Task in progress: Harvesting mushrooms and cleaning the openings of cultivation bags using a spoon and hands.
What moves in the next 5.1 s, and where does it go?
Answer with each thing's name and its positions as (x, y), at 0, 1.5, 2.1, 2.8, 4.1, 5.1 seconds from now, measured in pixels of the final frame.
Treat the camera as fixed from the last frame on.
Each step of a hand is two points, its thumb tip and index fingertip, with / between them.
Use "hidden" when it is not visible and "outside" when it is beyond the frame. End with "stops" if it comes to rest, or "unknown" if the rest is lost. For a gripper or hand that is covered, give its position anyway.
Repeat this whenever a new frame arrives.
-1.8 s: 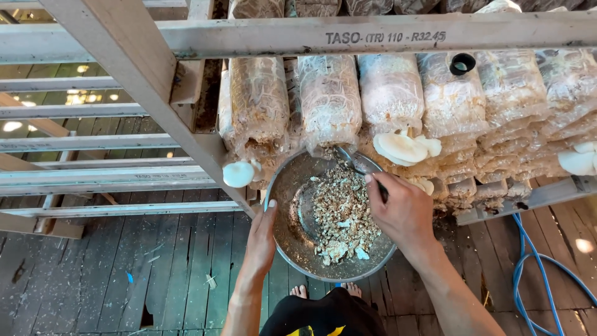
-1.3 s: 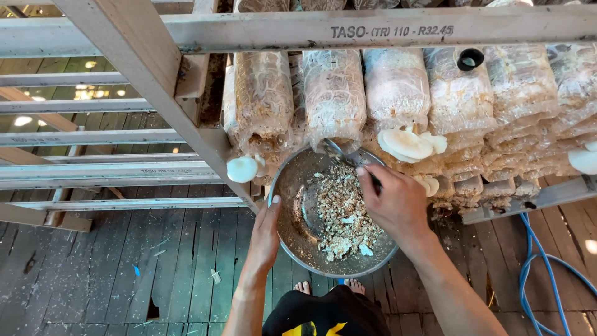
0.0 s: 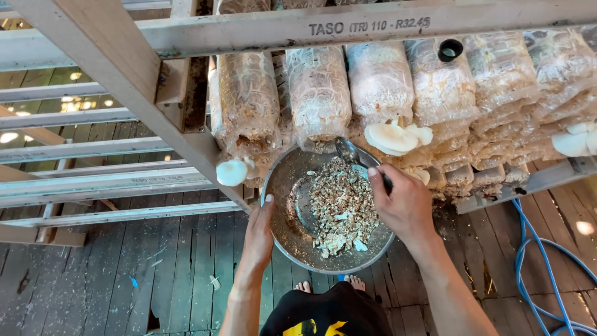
metal spoon: (358, 161) (321, 165) (328, 163) (320, 168) (328, 162) (324, 166)
left hand: (274, 187)/(267, 183) (271, 196)/(270, 184) (271, 187)/(271, 177) (264, 189)/(266, 179) (259, 190)/(261, 178) (262, 183)/(265, 173)
right hand: (374, 174)/(371, 182) (307, 176)/(307, 171) (315, 179)/(312, 176) (311, 185)/(306, 183) (321, 175)/(314, 172) (317, 184)/(306, 182)

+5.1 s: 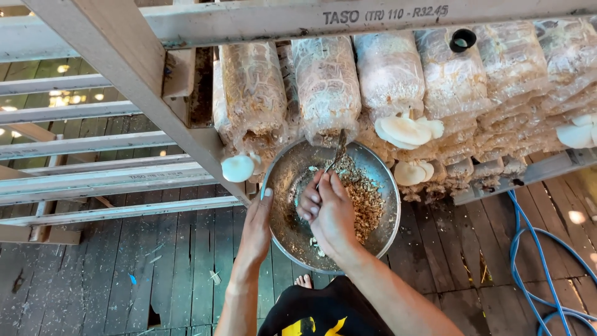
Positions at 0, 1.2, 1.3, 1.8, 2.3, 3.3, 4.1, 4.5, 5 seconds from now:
metal spoon: (333, 161) (327, 163) (340, 162) (333, 163) (360, 161) (350, 155) (341, 149) (344, 151) (345, 147)
left hand: (272, 180)/(273, 169) (285, 176)/(279, 170) (281, 176)/(276, 170) (288, 177)/(281, 169) (274, 186)/(272, 179) (271, 194)/(271, 184) (276, 189)/(274, 182) stops
right hand: (326, 179)/(315, 178) (321, 183)/(312, 184) (333, 177)/(323, 176) (324, 181)/(317, 183) (371, 180)/(362, 182) (365, 163)/(374, 182) (350, 158)/(361, 172) (363, 158)/(359, 169) (358, 160)/(366, 170)

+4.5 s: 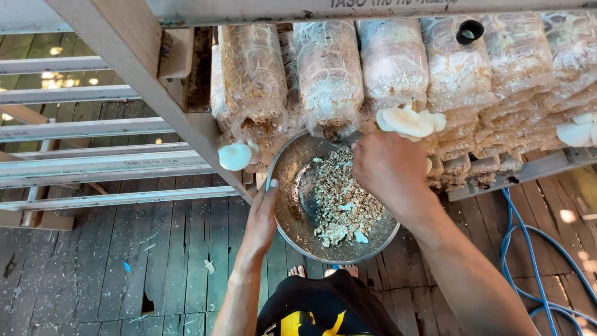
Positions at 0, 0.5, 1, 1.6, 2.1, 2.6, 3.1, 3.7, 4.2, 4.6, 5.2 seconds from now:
metal spoon: (343, 141) (345, 137) (345, 133) (341, 161) (336, 151) (335, 138) (339, 138) (338, 140) (336, 145) (338, 141) (335, 147)
right hand: (363, 148)/(358, 160) (357, 150)/(364, 161) (361, 149)/(370, 155) (349, 182)/(337, 175) (331, 167)/(325, 159) (323, 145)/(324, 142) (329, 145)/(330, 143) (329, 150)/(330, 147) (329, 158)/(326, 154) (332, 152)/(328, 149) (327, 161)/(320, 159)

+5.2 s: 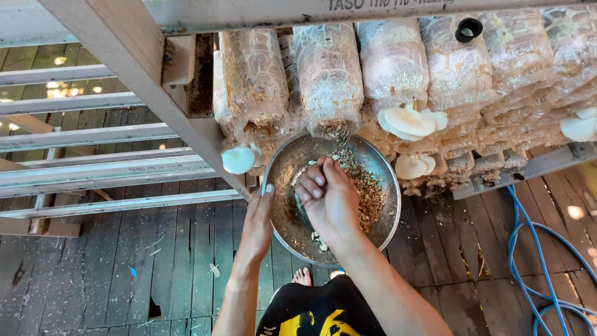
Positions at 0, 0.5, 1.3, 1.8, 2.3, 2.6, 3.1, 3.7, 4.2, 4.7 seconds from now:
metal spoon: (337, 149) (347, 143) (331, 153) (334, 148) (339, 144) (334, 145) (337, 139) (355, 163) (347, 141) (341, 142)
right hand: (329, 163)/(322, 161) (340, 158)/(334, 154) (319, 168)/(310, 166) (329, 161)/(321, 159) (333, 155)/(331, 155) (335, 158)/(335, 154) (338, 152)/(339, 150) (360, 169)/(346, 177) (352, 158)/(351, 167) (343, 161)/(346, 167)

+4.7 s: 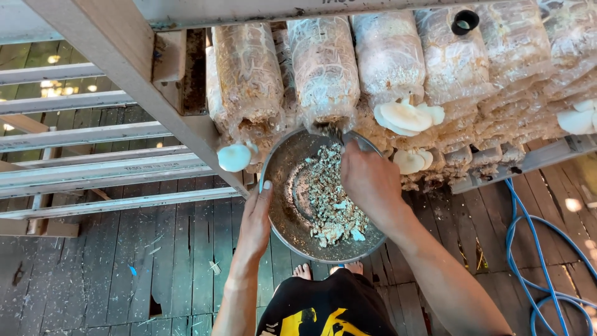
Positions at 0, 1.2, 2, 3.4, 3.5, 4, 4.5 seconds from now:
metal spoon: (339, 137) (348, 135) (344, 137) (349, 147) (352, 147) (347, 136) (355, 153)
right hand: (340, 156)/(344, 162) (351, 157)/(354, 161) (346, 156)/(347, 164) (349, 168)/(355, 173) (352, 164)/(357, 170) (357, 161)/(357, 157) (364, 172)/(366, 175)

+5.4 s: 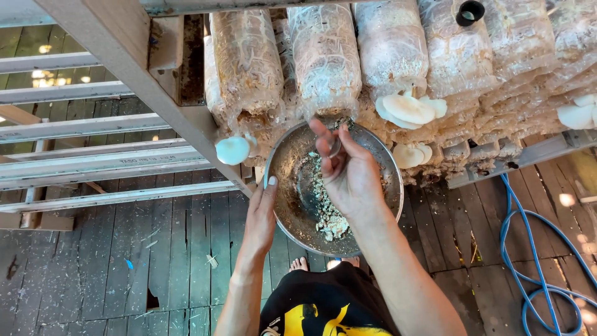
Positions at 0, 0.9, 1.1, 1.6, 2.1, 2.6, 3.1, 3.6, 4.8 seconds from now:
metal spoon: (338, 140) (335, 130) (341, 127) (341, 129) (346, 132) (338, 141) (346, 135) (341, 140) (351, 129)
right hand: (342, 130)/(330, 130) (330, 135)/(327, 134) (333, 134)/(328, 133) (336, 137)/(331, 140) (343, 140)/(337, 143) (340, 154)/(330, 155) (344, 144)/(335, 145) (339, 153)/(327, 154) (368, 156)/(367, 146)

